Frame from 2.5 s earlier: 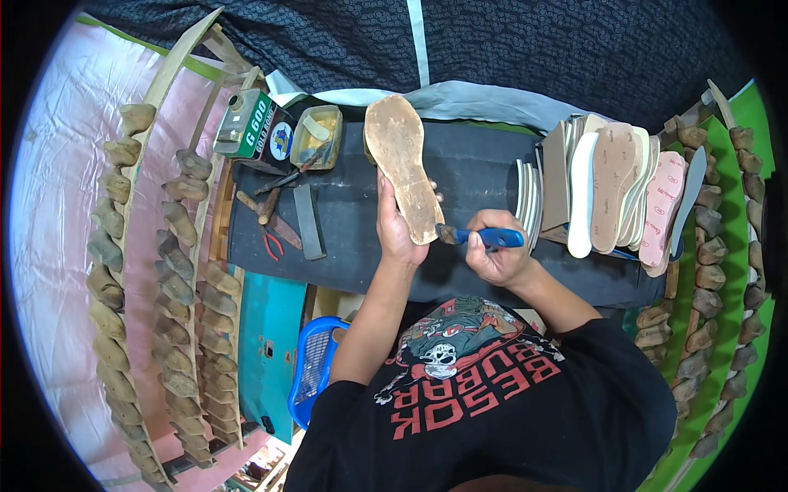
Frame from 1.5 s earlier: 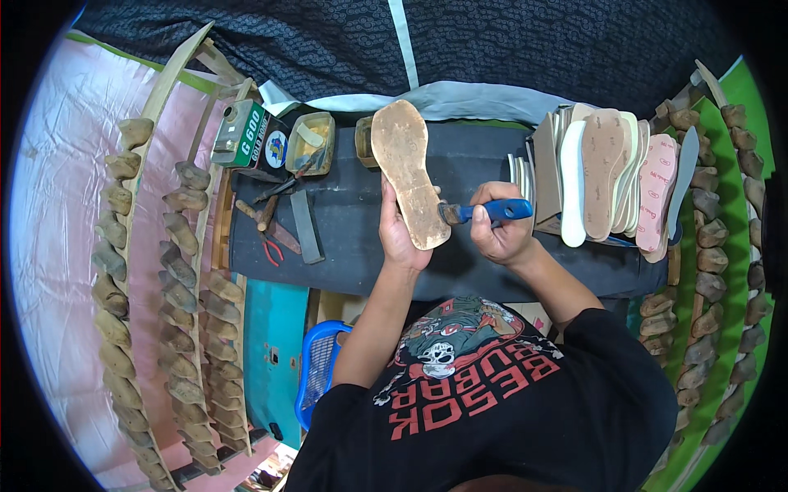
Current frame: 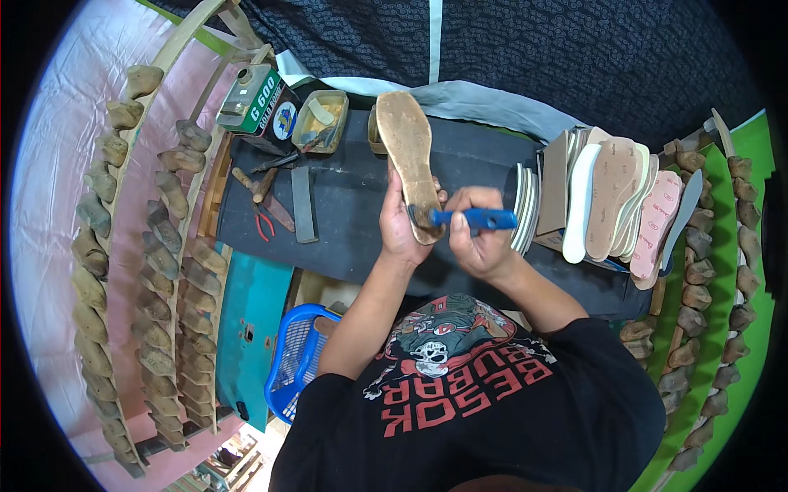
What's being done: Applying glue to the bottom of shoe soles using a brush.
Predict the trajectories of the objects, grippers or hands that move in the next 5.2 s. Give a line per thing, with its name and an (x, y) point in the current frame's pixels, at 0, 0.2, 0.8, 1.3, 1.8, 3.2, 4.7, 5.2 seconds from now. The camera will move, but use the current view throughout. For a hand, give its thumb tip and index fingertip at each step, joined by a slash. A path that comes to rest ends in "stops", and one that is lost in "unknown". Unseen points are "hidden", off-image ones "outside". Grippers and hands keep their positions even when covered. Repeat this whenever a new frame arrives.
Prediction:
blue-handled glue brush: (463, 219) (471, 205) (488, 207) (486, 194) (475, 229) (460, 204) (384, 169) (387, 143)
tan insole with pale edge: (410, 164) (422, 165) (431, 164) (433, 164) (419, 164) (370, 164) (349, 193) (338, 202)
left hand: (388, 175)/(422, 164) (398, 176)/(418, 154) (404, 171)/(436, 157) (403, 171)/(430, 153) (395, 173)/(429, 159) (348, 172)/(376, 155) (327, 207)/(348, 194) (318, 215)/(339, 202)
right hand: (450, 220)/(455, 208) (453, 208)/(460, 197) (468, 214)/(475, 204) (472, 199)/(476, 191) (460, 228)/(464, 220) (454, 207)/(459, 199) (398, 184)/(383, 169) (398, 152)/(389, 140)

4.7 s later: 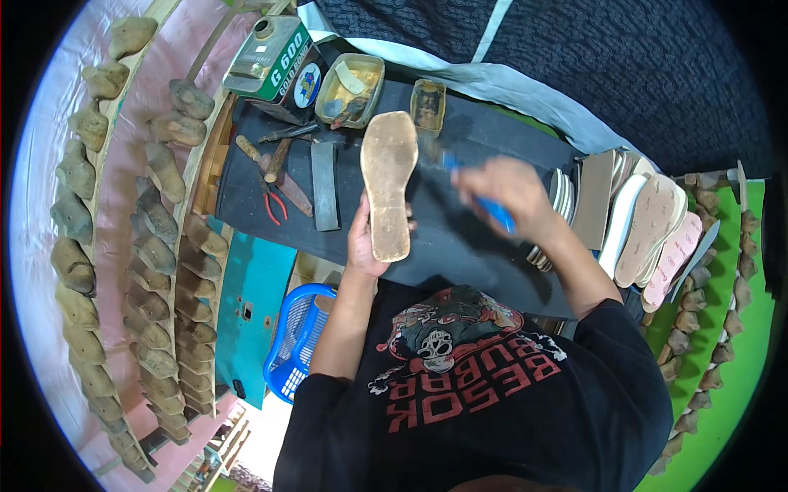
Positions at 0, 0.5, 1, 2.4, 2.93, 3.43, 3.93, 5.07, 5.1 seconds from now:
blue-handled glue brush: (468, 187) (435, 130) (436, 123) stops
tan insole with pale edge: (389, 184) (375, 192) (390, 153) (357, 342) (351, 345) (339, 304) (335, 308) hidden hidden
tan insole: (325, 303) (325, 303) (325, 303) (325, 303) (325, 303) (358, 318) (330, 351) hidden hidden
left hand: (361, 198)/(388, 184) (349, 205)/(375, 192) (357, 167)/(389, 156) (351, 357)/(374, 341) (347, 352)/(360, 342) (346, 312)/(348, 308) (332, 321)/(335, 318) (443, 299)/(451, 277) (454, 293)/(461, 272)
right hand: (470, 197)/(458, 180) (442, 139)/(433, 124) (467, 144)/(468, 112) (359, 312)/(350, 298) (347, 337)/(346, 334) (347, 306)/(343, 299) (339, 317)/(334, 303) (474, 299)/(471, 288) (483, 294)/(481, 281)

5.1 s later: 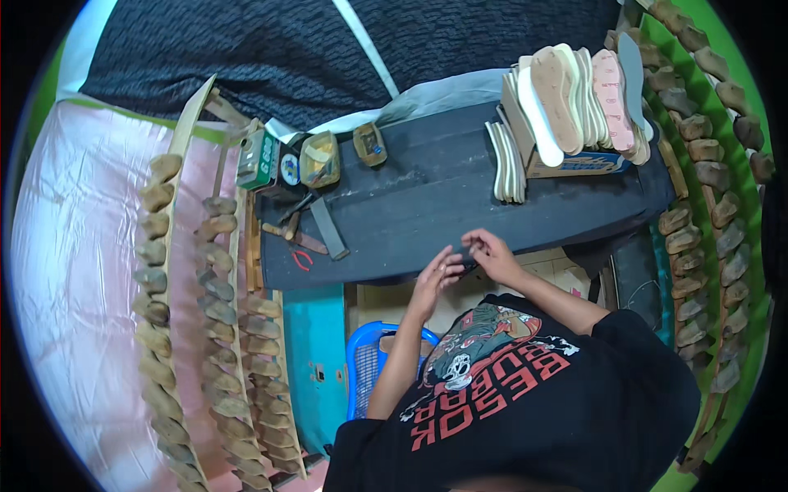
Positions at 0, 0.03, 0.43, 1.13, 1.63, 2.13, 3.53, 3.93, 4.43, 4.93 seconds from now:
blue-handled glue brush: (372, 149) (372, 149) (372, 149) (372, 149) (372, 149) (372, 149) (373, 147) (377, 143) (384, 134) (387, 133)
tan insole with printed marks: hidden hidden hidden (470, 157) (465, 164) (478, 172) (396, 212) (397, 207) (397, 200) (400, 198)
left hand: (442, 265)/(447, 249) (448, 256)/(453, 240) (488, 194)/(482, 178) (476, 205)/(475, 192) (463, 209)/(464, 195) (463, 204)/(474, 189) (381, 213)/(411, 212) (383, 208)/(413, 210) (383, 201)/(410, 203) (387, 199)/(413, 198)
right hand: (474, 256)/(465, 248) (477, 247)/(469, 237) (488, 211)/(492, 177) (479, 218)/(478, 185) (472, 197)/(474, 169) (494, 150)/(476, 152) (398, 165)/(389, 141) (387, 149)/(387, 144) (394, 136)/(394, 136) (399, 134)/(400, 135)

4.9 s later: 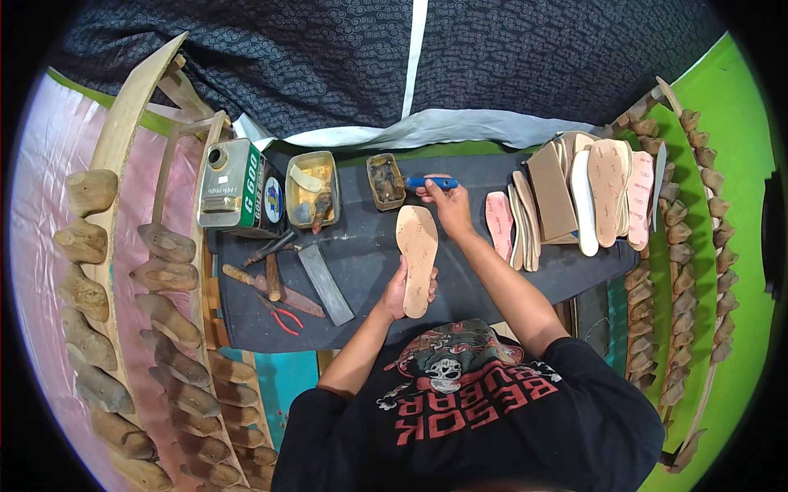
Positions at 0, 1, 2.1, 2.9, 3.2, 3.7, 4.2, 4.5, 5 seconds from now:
blue-handled glue brush: (424, 183) (469, 183) (501, 202) (523, 225) (524, 226) (533, 237) (543, 227) (546, 222) (535, 255)
tan insole with printed marks: (417, 257) (425, 257) (454, 275) (468, 278) (471, 280) (473, 277) (478, 275) stops
left hand: (401, 256)/(432, 259) (408, 254)/(440, 257) (440, 280)/(469, 277) (463, 284)/(464, 270) (465, 287)/(466, 274) (467, 286)/(470, 276) (469, 285)/(475, 275) (470, 284)/(477, 272) (474, 279)/(478, 269)
right hand: (428, 181)/(424, 180) (483, 174)/(466, 181) (484, 203)/(480, 197) (497, 232)/(496, 222) (502, 236)/(498, 227) (513, 239)/(511, 231) (519, 235)/(519, 228) (522, 231)/(520, 224) (510, 257)/(510, 247)

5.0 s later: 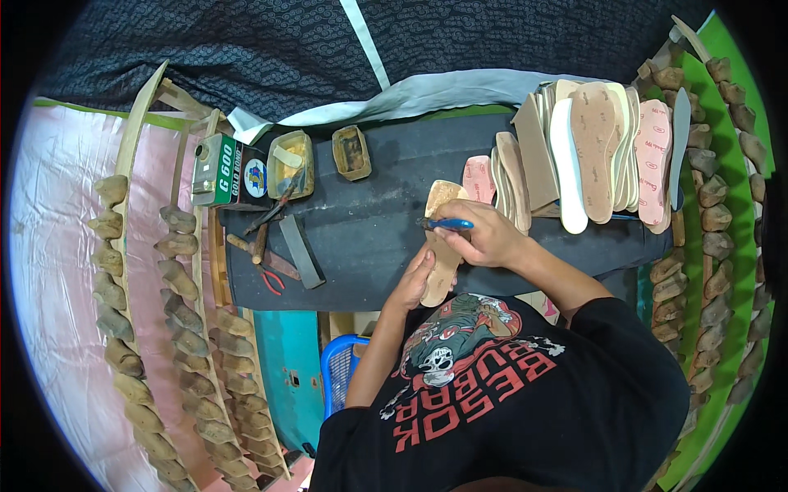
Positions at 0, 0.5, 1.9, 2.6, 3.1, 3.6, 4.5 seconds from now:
blue-handled glue brush: (447, 224) (457, 233) (482, 199) (475, 222) (465, 176) (367, 143) (415, 151)
tan insole with printed marks: (442, 248) (441, 246) (441, 245) (440, 244) (427, 242) (391, 254) (372, 240)
left hand: (429, 250)/(446, 240) (427, 250)/(443, 240) (424, 254)/(445, 241) (422, 253)/(444, 245) (410, 253)/(432, 242) (378, 262)/(398, 250) (362, 251)/(376, 230)
right hand: (444, 227)/(446, 215) (456, 238)/(453, 223) (476, 212)/(475, 200) (471, 232)/(469, 219) (457, 185)/(454, 172) (369, 144)/(367, 141) (416, 158)/(408, 145)

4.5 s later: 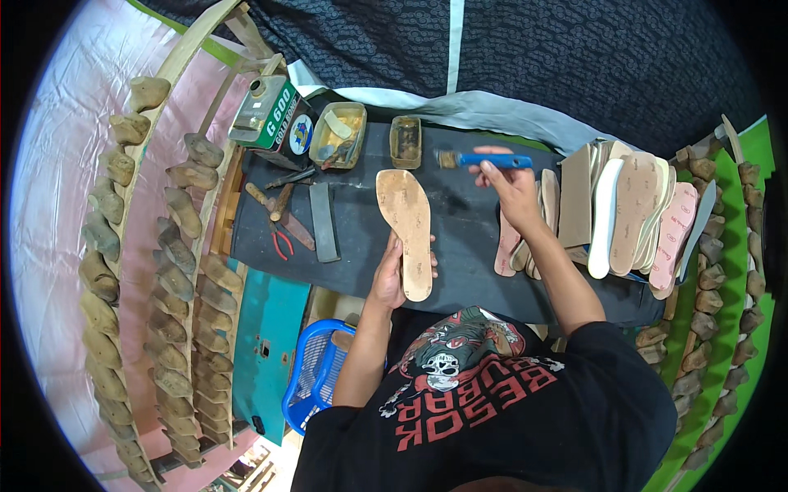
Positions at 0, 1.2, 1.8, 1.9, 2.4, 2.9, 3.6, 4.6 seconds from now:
blue-handled glue brush: (483, 160) (533, 247) (538, 241) (548, 224) (547, 220) (540, 221) (530, 249) (431, 135)
tan insole with printed marks: (409, 231) (476, 239) (476, 238) (475, 239) (480, 243) (486, 245) (479, 244) (417, 239)
left hand: (396, 239)/(413, 222) (460, 249)/(478, 237) (455, 246)/(477, 239) (454, 246)/(477, 240) (458, 251)/(483, 242) (465, 254)/(488, 240) (459, 253)/(481, 240) (400, 250)/(421, 240)
right hand: (483, 166)/(476, 152) (532, 254)/(534, 238) (533, 253)/(536, 235) (539, 240)/(543, 223) (539, 237)/(542, 220) (535, 235)/(535, 224) (527, 254)/(529, 241) (433, 135)/(432, 131)

